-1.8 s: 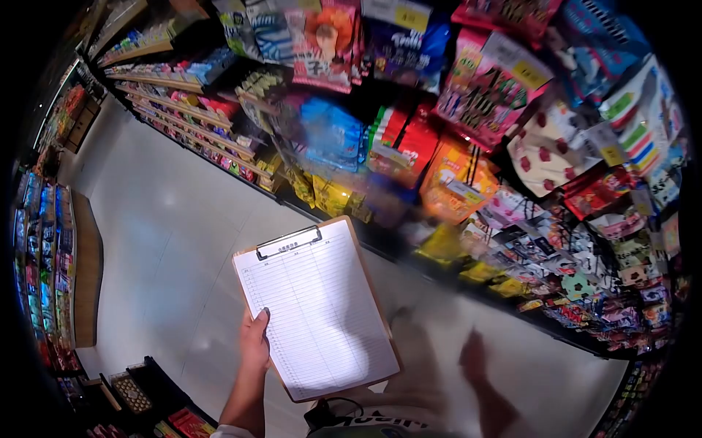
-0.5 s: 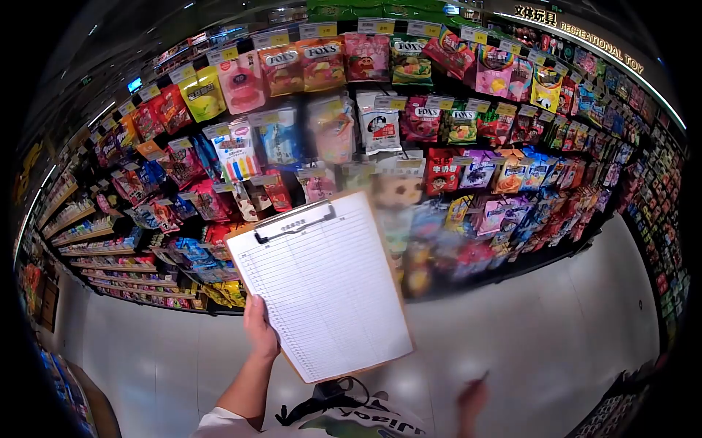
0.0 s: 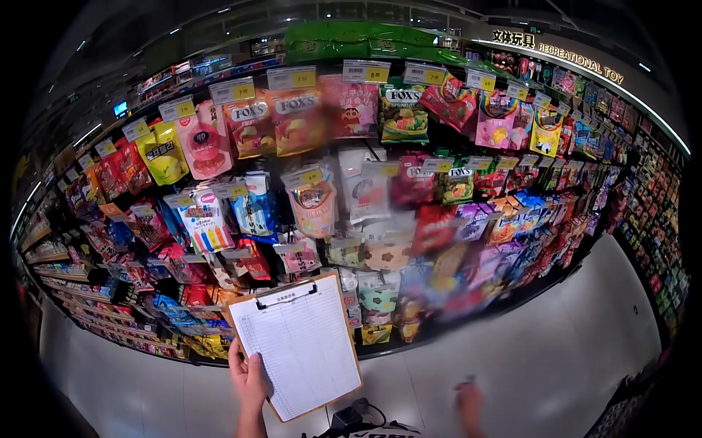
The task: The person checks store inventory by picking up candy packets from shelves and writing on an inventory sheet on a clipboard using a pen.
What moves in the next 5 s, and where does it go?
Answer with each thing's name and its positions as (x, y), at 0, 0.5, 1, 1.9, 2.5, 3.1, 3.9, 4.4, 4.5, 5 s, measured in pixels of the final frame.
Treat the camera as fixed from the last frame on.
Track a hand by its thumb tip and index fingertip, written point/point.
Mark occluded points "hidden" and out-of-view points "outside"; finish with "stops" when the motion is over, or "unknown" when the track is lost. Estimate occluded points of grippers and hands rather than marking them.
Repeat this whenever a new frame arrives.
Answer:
clipboard with inventory sheet: (296, 346) (325, 323) (402, 308) (517, 262) (532, 268) (515, 263) stops
black and clear pen: (469, 381) (456, 358) (454, 317) (509, 280) (518, 283) (549, 262) (539, 256) (540, 258) (541, 257) (527, 265)
black pen cap: hidden hidden hidden (504, 284) (519, 283) (504, 269) (499, 276) stops
left hand: (254, 356)/(238, 335) (286, 339)/(280, 321) (372, 321)/(374, 313) (515, 283)/(509, 273) (529, 282)/(523, 278) (509, 272)/(506, 268) (498, 282)/(497, 270) (508, 284)/(501, 276) stops
right hand: (461, 391)/(461, 390) (453, 361)/(453, 362) (455, 322)/(453, 312) (515, 284)/(512, 277) (517, 297)/(513, 288) (561, 261)/(549, 262) (549, 252)/(535, 257) (547, 256)/(538, 259) (548, 257)/(539, 258) (535, 264)/(528, 265)

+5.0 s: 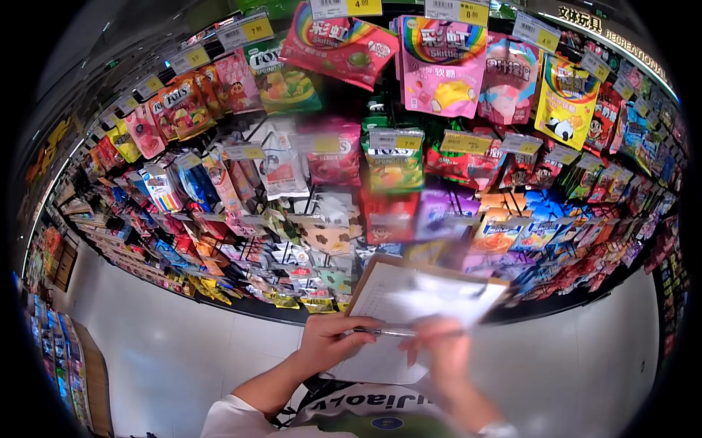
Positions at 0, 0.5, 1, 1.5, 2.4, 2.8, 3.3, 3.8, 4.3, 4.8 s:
clipboard with inventory sheet: (415, 320) (386, 323) (306, 309) (288, 310) (344, 318) (461, 339) (478, 356) (445, 366) (450, 364) (495, 357)
black and clear pen: (415, 333) (488, 316) (413, 300) (368, 322) (480, 402) (531, 400) (505, 380) (472, 355) (475, 359) (509, 356)
black pen cap: (367, 331) hidden hidden hidden (471, 358) (471, 358) (471, 358) (469, 356) (473, 361) (502, 356)
left hand: (372, 340)/(375, 324) (352, 342)/(355, 319) (249, 316)/(224, 292) (247, 326)/(249, 314) (302, 316)/(307, 306) (445, 336)/(438, 328) (475, 346)/(469, 341) (439, 365)/(440, 361) (447, 368)/(445, 364) (494, 362)/(493, 352)
right hand: (432, 338)/(420, 334) (520, 305)/(499, 317) (391, 323)/(403, 317) (343, 325)/(361, 333) (477, 398)/(469, 403) (527, 399)/(522, 403) (504, 379)/(503, 383) (470, 357)/(472, 355) (472, 359)/(474, 361) (507, 356)/(505, 354)

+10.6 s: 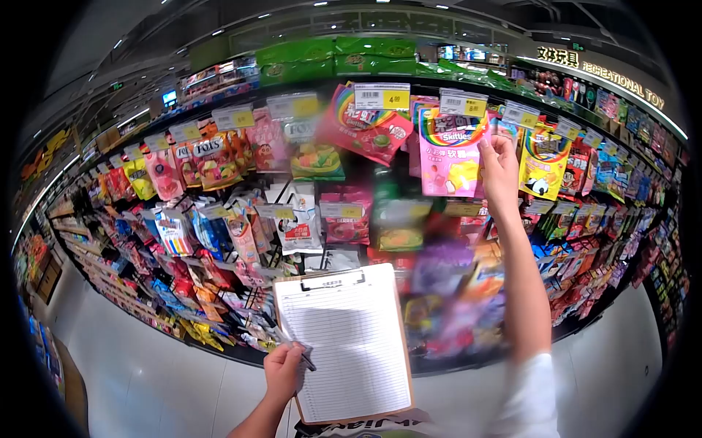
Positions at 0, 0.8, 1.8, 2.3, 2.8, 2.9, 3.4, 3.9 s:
clipboard with inventory sheet: (344, 345) (350, 334) (355, 340) (355, 345) stops
black and clear pen: (290, 347) (285, 316) (287, 317) (288, 323) (296, 330) (296, 331) (296, 335) (297, 348)
black pen cap: (308, 362) (300, 343) (301, 345) (302, 351) (309, 356) (309, 356) (311, 357) (317, 367)
pink Skittles candy packet: (453, 153) (494, 333) (496, 345) (502, 351) (516, 354) (516, 350) (518, 321) (506, 290)
left hand: (296, 348)/(303, 354) (289, 323)/(295, 330) (289, 325)/(294, 332) (289, 332)/(294, 337) (297, 337)/(303, 341) (296, 337)/(302, 341) (297, 339)/(303, 344) (300, 350)/(306, 355)
right hand: (483, 139)/(483, 144) (476, 313)/(463, 313) (472, 332)/(457, 337) (474, 337)/(463, 341) (482, 340)/(474, 349) (480, 339)/(474, 346) (486, 327)/(478, 329) (474, 300)/(462, 299)

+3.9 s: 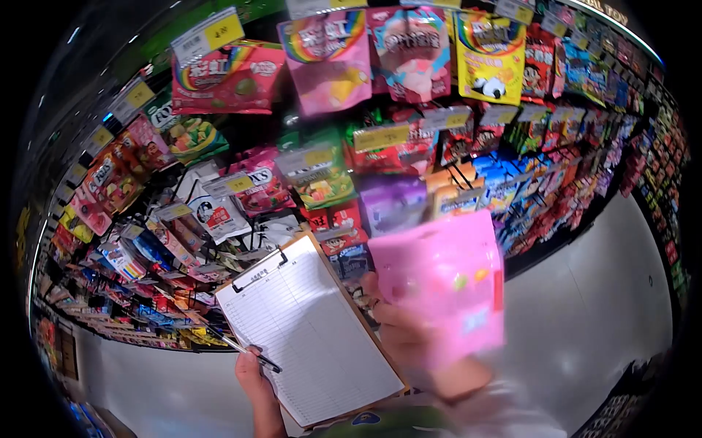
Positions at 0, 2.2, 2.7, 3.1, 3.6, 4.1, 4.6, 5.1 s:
clipboard with inventory sheet: (310, 332) (277, 321) (275, 326) (265, 330) (264, 328) (260, 323) (264, 318) (272, 310)
black and clear pen: (244, 350) (236, 346) (237, 354) (224, 361) (224, 358) (219, 358) (224, 354) (230, 346)
black pen cap: (270, 366) (255, 356) (255, 364) (251, 374) (251, 369) hidden hidden hidden
pink Skittles candy packet: (441, 285) hidden (414, 219) (380, 190) (374, 179) (375, 187) (375, 199) (383, 197)
left hand: (245, 353)/(257, 355) (237, 348)/(248, 345) (238, 355)/(249, 353) (231, 367)/(239, 360) (232, 364)/(241, 359) (230, 362)/(238, 357) (235, 360)/(243, 353) (242, 353)/(253, 348)
right hand: (415, 273)/(385, 284) (443, 349)/(435, 337) (450, 244)/(438, 197) (426, 207)/(421, 179) (424, 194)/(417, 174) (424, 186)/(421, 164) (419, 193)/(419, 171) (427, 195)/(422, 173)

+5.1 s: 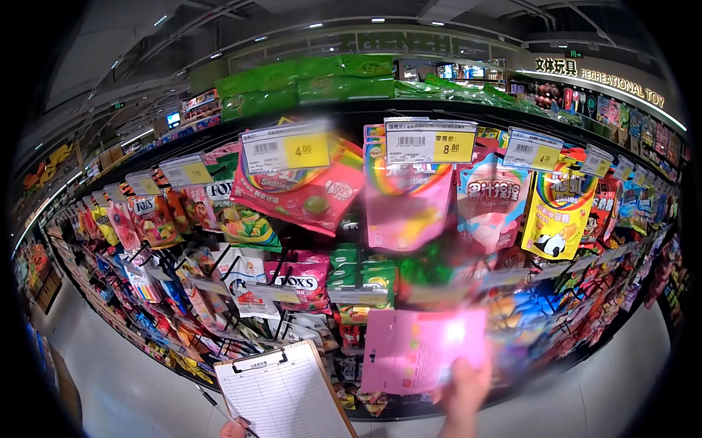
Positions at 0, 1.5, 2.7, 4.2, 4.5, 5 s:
pink Skittles candy packet: (423, 350) (416, 357) (400, 359) (384, 358) (386, 355) (394, 357)
right hand: (465, 361)/(466, 332) (449, 368)/(462, 341) (401, 396)/(438, 351) (411, 389)/(435, 349) (405, 388)/(434, 351) (415, 390)/(445, 352)

